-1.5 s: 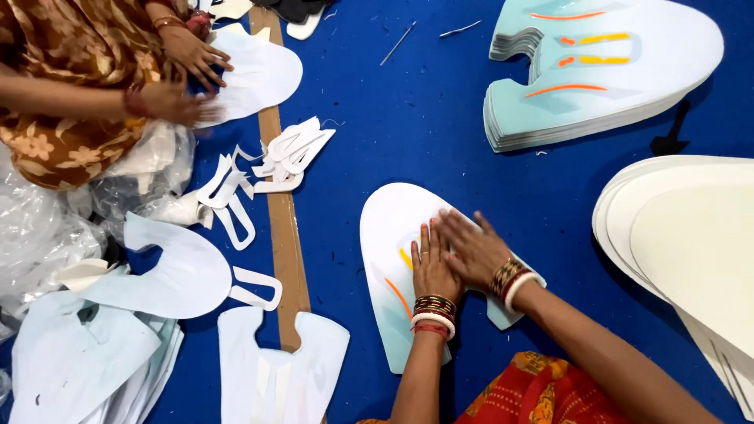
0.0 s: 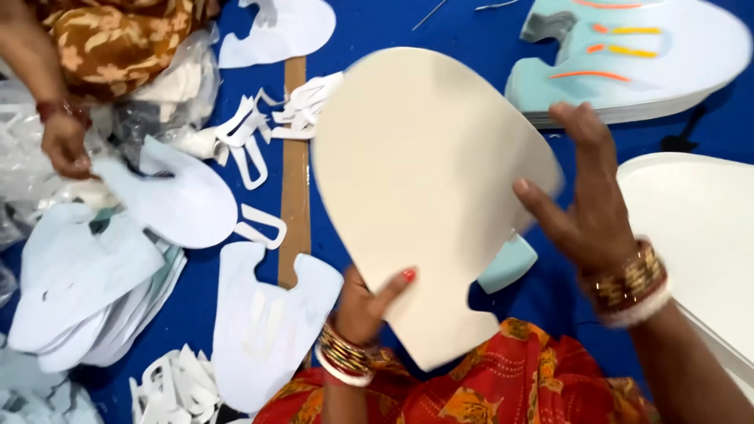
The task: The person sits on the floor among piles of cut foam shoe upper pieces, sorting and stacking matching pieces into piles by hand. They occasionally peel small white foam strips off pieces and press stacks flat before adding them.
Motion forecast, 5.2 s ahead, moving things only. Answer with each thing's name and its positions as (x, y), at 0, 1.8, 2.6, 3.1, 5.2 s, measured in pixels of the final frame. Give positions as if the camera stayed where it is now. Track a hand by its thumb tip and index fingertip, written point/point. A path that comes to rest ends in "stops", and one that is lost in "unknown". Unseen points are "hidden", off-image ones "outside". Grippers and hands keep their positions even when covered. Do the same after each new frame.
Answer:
cream foam shoe lining: (426, 194) (324, 357) stops
white and teal shoe upper with orange and yellow stripes: (269, 324) (269, 324) (240, 337) (238, 335) (388, 290)
left hand: (413, 272)/(411, 254) (227, 411)/(249, 400) (227, 419)/(231, 411) (229, 416)/(230, 411) outside/(302, 374)
right hand: (518, 187)/(542, 129) (415, 257)/(397, 244) (208, 411)/(217, 395) (214, 409)/(229, 388) (386, 271)/(370, 240)

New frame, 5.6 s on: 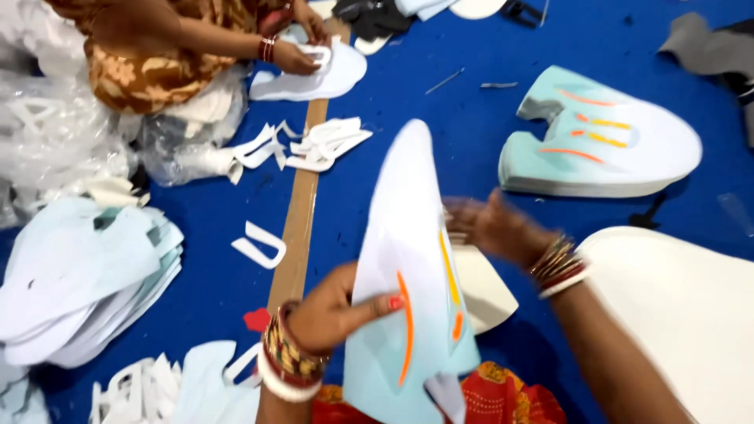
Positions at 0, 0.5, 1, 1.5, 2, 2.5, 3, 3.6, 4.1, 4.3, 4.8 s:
white and teal shoe upper with orange and yellow stripes: (410, 277) (420, 268) stops
left hand: (397, 304)/(411, 293) (381, 302)/(373, 280) (385, 296)/(371, 277) (396, 302)/(372, 276) (398, 302)/(369, 277) (399, 301)/(369, 277) (399, 303)/(372, 276) (398, 303)/(373, 277) (394, 335)/(375, 295) (387, 339)/(384, 327) (389, 337)/(377, 325)
right hand: (494, 191)/(439, 204) (469, 275)/(473, 254) (465, 270)/(474, 256) (465, 270)/(472, 256) (466, 272)/(475, 255) (473, 303)/(485, 254) (483, 315)/(483, 296) (504, 322)/(519, 317) (408, 300)/(411, 258) stops

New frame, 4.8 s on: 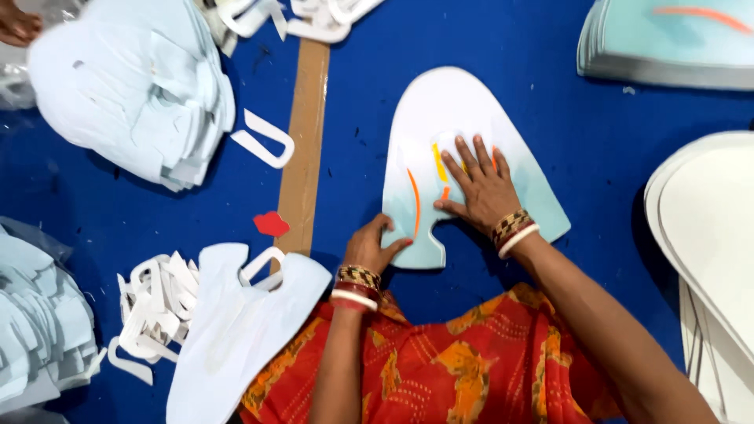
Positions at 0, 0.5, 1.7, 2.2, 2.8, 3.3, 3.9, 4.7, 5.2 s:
left hand: (411, 242)/(398, 228) (445, 198)/(414, 163) (444, 204)/(437, 170) (443, 202)/(438, 173) (392, 161)/(380, 139) (393, 155)/(387, 150) (418, 155)/(409, 125) (437, 162)/(405, 127) (422, 204)/(381, 177)
right hand: (436, 207)/(444, 155) (474, 178)/(495, 138) (448, 76)/(456, 75) (494, 131)/(496, 107) (428, 148)/(434, 105) (426, 146)/(429, 106) (430, 148)/(422, 112) (510, 113)/(541, 71) (518, 166)/(546, 127)

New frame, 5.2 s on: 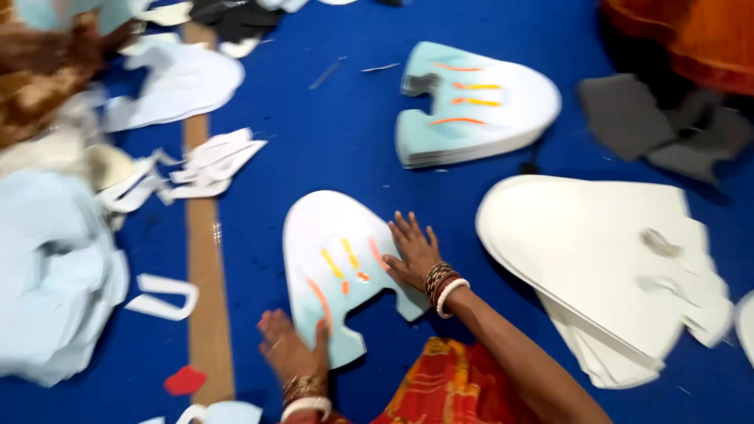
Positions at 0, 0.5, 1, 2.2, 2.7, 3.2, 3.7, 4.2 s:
cream foam shoe lining: (601, 253) (601, 253) (583, 231) (342, 272) (358, 245) stops
left hand: (322, 320)/(276, 311) (313, 346)/(299, 325) (318, 344)/(309, 321) (270, 399)/(216, 401) outside outside outside outside
right hand: (386, 258)/(393, 223) (517, 283)/(522, 247) (545, 258)/(538, 240) (338, 248)/(332, 229) outside outside outside outside

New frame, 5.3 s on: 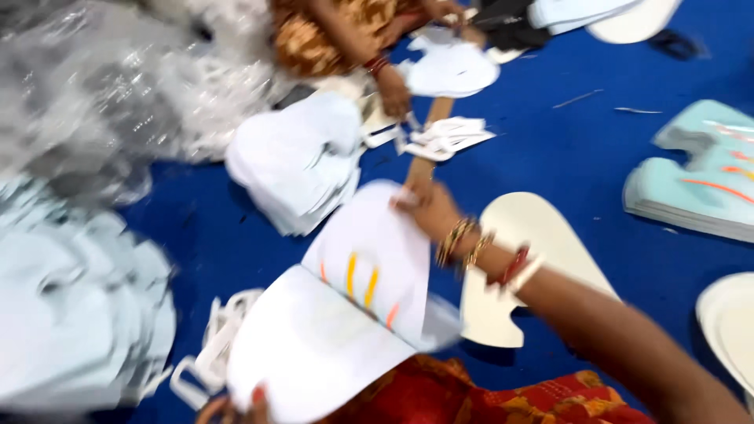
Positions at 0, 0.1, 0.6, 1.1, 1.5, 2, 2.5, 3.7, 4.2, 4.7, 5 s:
white and teal shoe upper with orange and yellow stripes: (371, 269) (387, 228) (549, 46) (579, 185) (542, 280) (444, 279) (409, 290) (519, 258) (514, 265) stops
pale blue fabric shoe upper: (306, 347) (308, 348) (322, 350) (343, 352) stops
right hand: (391, 206)/(405, 196) (425, 155)/(439, 148) outside (591, 173)/(597, 143) (622, 233)/(590, 187) (565, 303)/(571, 270) (519, 330)/(519, 281) (568, 287)/(584, 263) (558, 288)/(572, 266) (554, 291)/(576, 266) (563, 305)/(589, 266)

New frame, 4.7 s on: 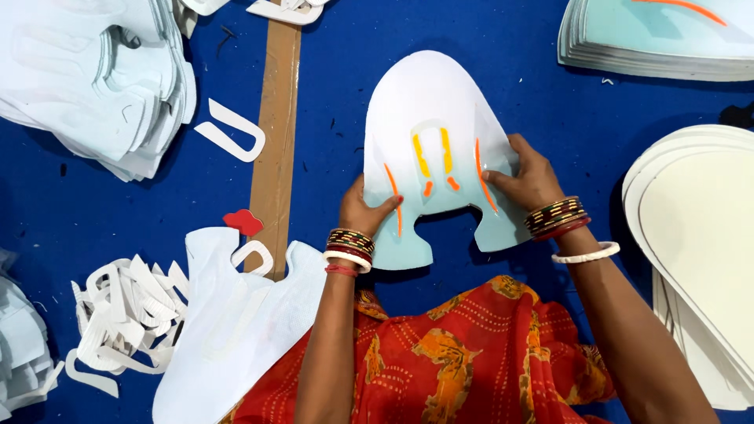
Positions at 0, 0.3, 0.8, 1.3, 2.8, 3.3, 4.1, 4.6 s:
left hand: (403, 200)/(383, 174) (403, 198)/(381, 178) (404, 199)/(380, 176) (407, 242)/(355, 180) (385, 236)/(376, 229) (448, 242)/(411, 194) (448, 239)/(412, 203) (417, 220)/(401, 180)
right hand: (482, 177)/(507, 139) (490, 194)/(522, 137) (508, 224)/(514, 177) (448, 193)/(457, 155) (440, 200)/(444, 157) (443, 126)/(439, 110) (488, 180)/(490, 167) (412, 214)/(405, 166)

